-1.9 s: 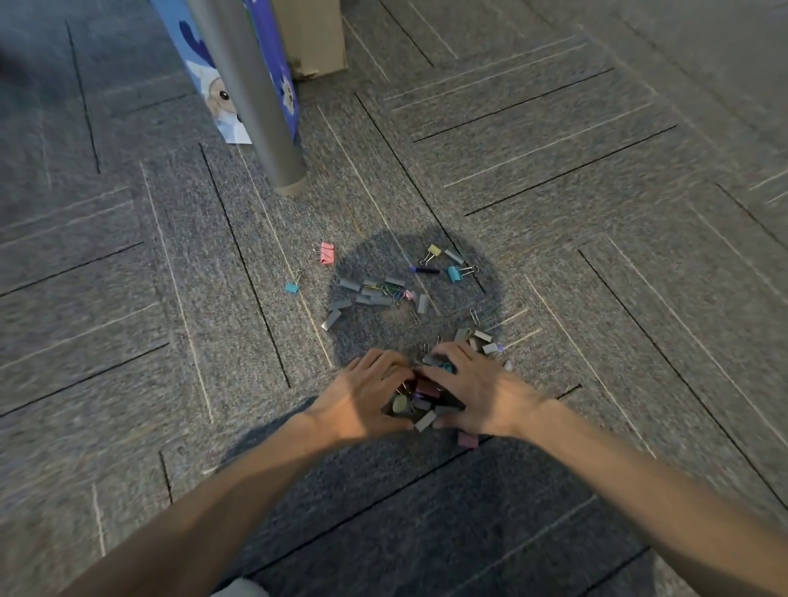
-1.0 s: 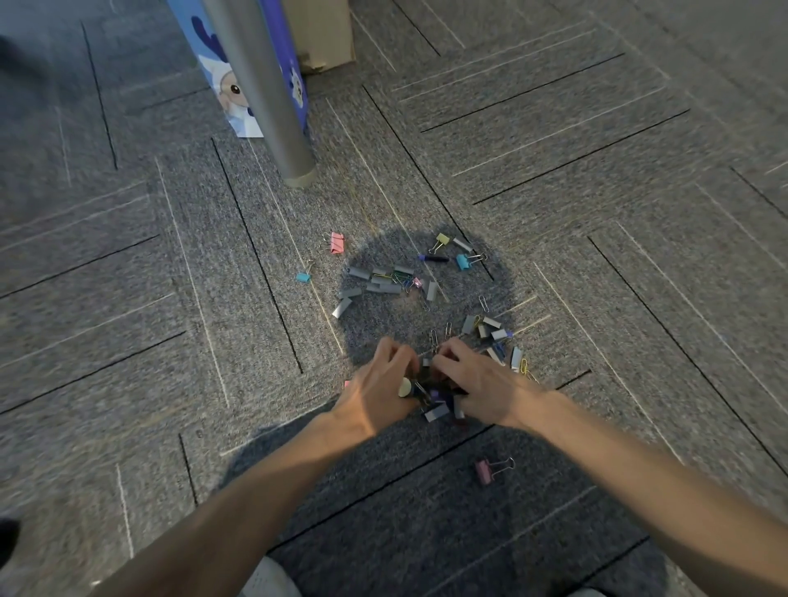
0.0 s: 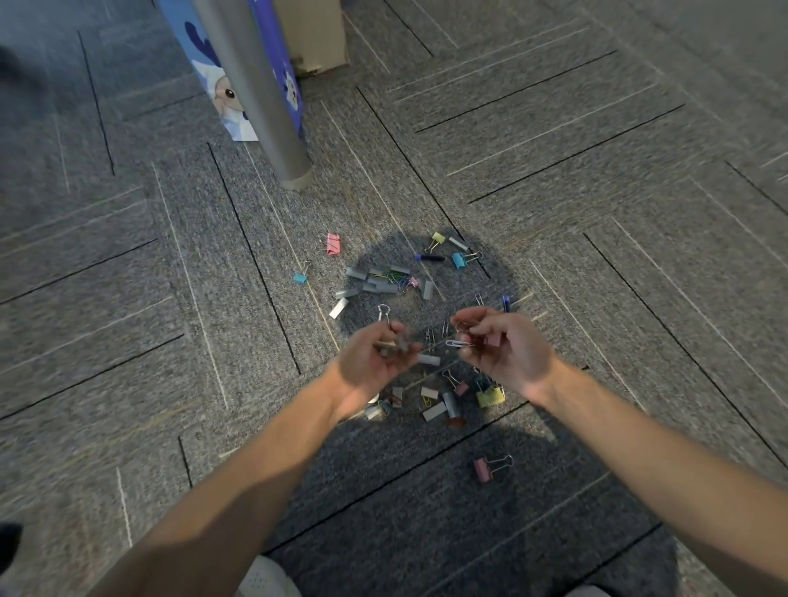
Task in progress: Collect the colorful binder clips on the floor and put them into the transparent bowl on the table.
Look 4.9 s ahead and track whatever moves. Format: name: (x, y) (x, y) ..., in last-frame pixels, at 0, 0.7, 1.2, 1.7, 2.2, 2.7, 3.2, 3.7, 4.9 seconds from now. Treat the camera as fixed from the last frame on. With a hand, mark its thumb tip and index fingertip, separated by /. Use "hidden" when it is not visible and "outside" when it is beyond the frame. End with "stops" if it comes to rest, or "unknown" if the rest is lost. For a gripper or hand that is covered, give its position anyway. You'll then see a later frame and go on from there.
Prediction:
handful of colorful binder clips: (475, 341) (461, 364) (477, 379) (497, 361) (497, 358) (532, 342) (511, 365) (555, 339) (510, 341)
handful of small binder clips: (389, 341) (382, 395) (380, 403) (385, 346) (394, 343) (398, 342) (416, 369) hidden (432, 383)
left hand: (400, 338)/(408, 333) (384, 376)/(379, 380) (391, 418)/(387, 383) (407, 354)/(404, 366) (416, 350)/(419, 352) (419, 352)/(423, 352) (444, 387)/(424, 347) (442, 360)/(424, 343) (432, 378)/(428, 378)
right hand: (470, 334)/(455, 318) (469, 367)/(435, 364) (476, 407)/(455, 366) (494, 350)/(469, 327) (486, 355)/(472, 326) (506, 309)/(498, 304) (492, 377)/(502, 345) (536, 307)/(525, 310) (493, 325)/(486, 337)

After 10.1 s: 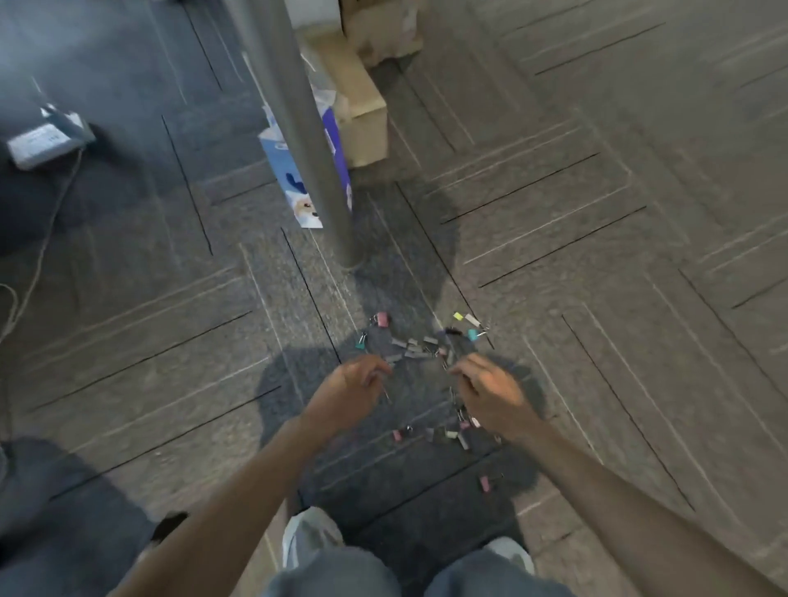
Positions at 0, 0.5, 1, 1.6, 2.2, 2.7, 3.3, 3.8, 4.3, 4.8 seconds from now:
bunch of pink and teal binder clips: hidden (391, 338) (387, 362) (409, 372) (404, 375) (403, 377) (390, 362) (373, 368) (376, 381) (378, 382)
bunch of dark and blue binder clips: hidden (440, 341) (425, 357) (426, 374) (420, 376) (414, 375) (433, 366) (425, 378) (413, 377) hidden
left hand: (376, 373)/(386, 369) (396, 331)/(388, 306) (386, 369)/(370, 337) (410, 389)/(412, 343) (409, 384)/(406, 360) (407, 381)/(402, 365) (391, 350)/(396, 352) (380, 361)/(381, 371) (389, 387)/(362, 391) (383, 381)/(370, 390)
right hand: (457, 374)/(448, 377) (436, 337)/(446, 314) (411, 379)/(415, 341) (414, 401)/(429, 343) (412, 386)/(415, 372) (419, 384)/(419, 384) (432, 354)/(426, 350) (409, 367)/(405, 360) (407, 392)/(410, 361) (402, 385)/(409, 372)

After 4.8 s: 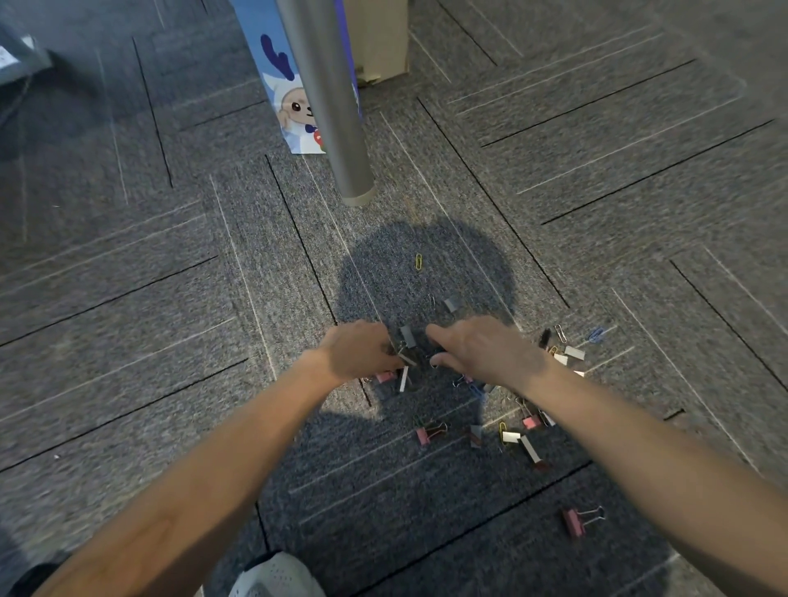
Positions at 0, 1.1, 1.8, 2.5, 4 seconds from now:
bunch of pink and teal binder clips: (394, 353) (367, 360) (361, 352) (381, 366) (362, 329)
bunch of dark and blue binder clips: hidden (469, 349) (459, 354) (462, 337) (444, 336)
left hand: (401, 352)/(380, 364) (378, 344)/(380, 354) (368, 337)/(381, 341) (390, 388)/(363, 360) (374, 297)/(383, 320)
right hand: (431, 356)/(442, 337) (455, 308)/(438, 318) (437, 340)/(465, 352) (453, 320)/(458, 343) (430, 317)/(451, 336)

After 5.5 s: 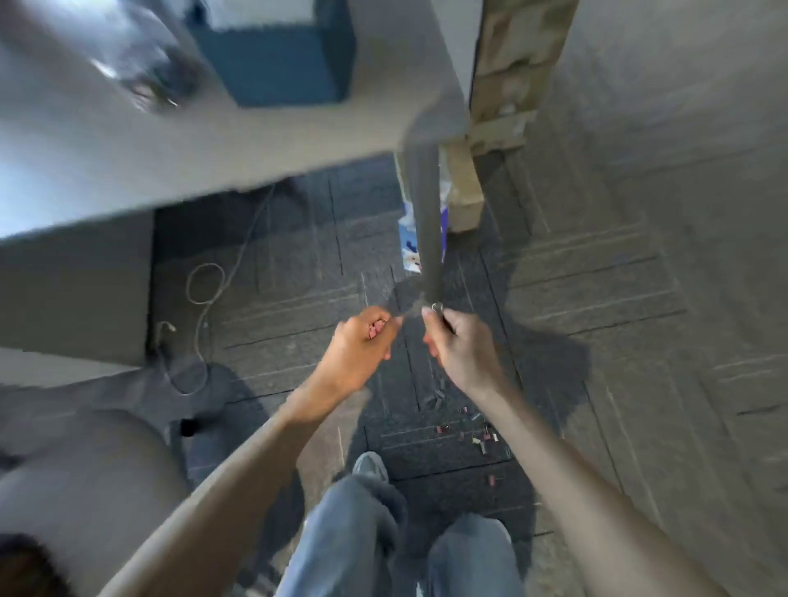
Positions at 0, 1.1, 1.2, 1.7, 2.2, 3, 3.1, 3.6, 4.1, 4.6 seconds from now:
bunch of pink and teal binder clips: (377, 327) (161, 51) (160, 56) (157, 76) (157, 76) (157, 76) hidden hidden hidden hidden
bunch of dark and blue binder clips: (437, 315) outside outside (147, 50) (162, 62) (162, 62) hidden hidden hidden hidden
bunch of dark clips: hidden hidden hidden hidden hidden hidden hidden (505, 409) (495, 426) (487, 430)
left hand: (396, 320)/(385, 343) (102, 20)/(112, 8) (112, 29)/outside (52, 34)/(54, 13) outside (417, 420)/(428, 408) (425, 436)/(435, 427) (447, 401)/(451, 395) (462, 393)/(464, 374) (447, 441)/(449, 393)
right hand: (425, 312)/(430, 346) outside outside (118, 19)/(92, 16) outside (542, 417)/(529, 408) (545, 441)/(534, 434) (506, 421)/(506, 412) (489, 430)/(493, 410) (477, 444)/(480, 421)

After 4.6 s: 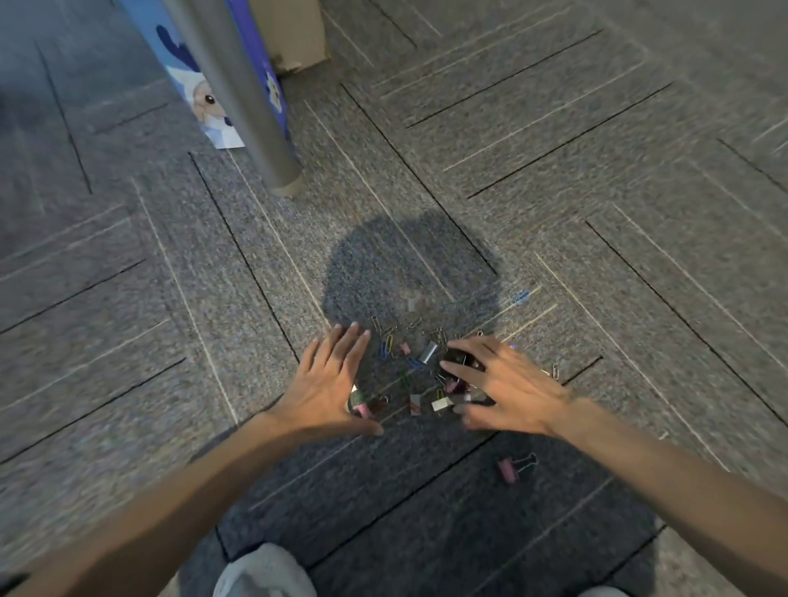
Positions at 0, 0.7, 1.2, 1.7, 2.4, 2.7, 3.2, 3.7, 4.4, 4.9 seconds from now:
bunch of pink and silver clips: (361, 405) (358, 390) (364, 385) (350, 333) (328, 345) (316, 365) (338, 384) (317, 323) (297, 353) (315, 373)
bunch of dark clips: (462, 369) (431, 363) (437, 358) (465, 348) (448, 342) (445, 338) (441, 330) (457, 329) (439, 335) (436, 370)
left hand: (388, 426)/(361, 326) (376, 423)/(368, 352) (372, 395)/(366, 377) (347, 326)/(363, 317) (335, 313)/(336, 340) (340, 360)/(325, 375) (352, 394)/(337, 376) (315, 306)/(332, 321) (311, 322)/(302, 349) (342, 380)/(303, 387)
right hand: (453, 405)/(443, 359) (442, 386)/(417, 366) (435, 359)/(434, 365) (442, 316)/(451, 322) (441, 304)/(431, 325) (415, 353)/(414, 330) (421, 316)/(427, 342) (435, 298)/(435, 317) (398, 333)/(432, 357) (424, 395)/(446, 369)

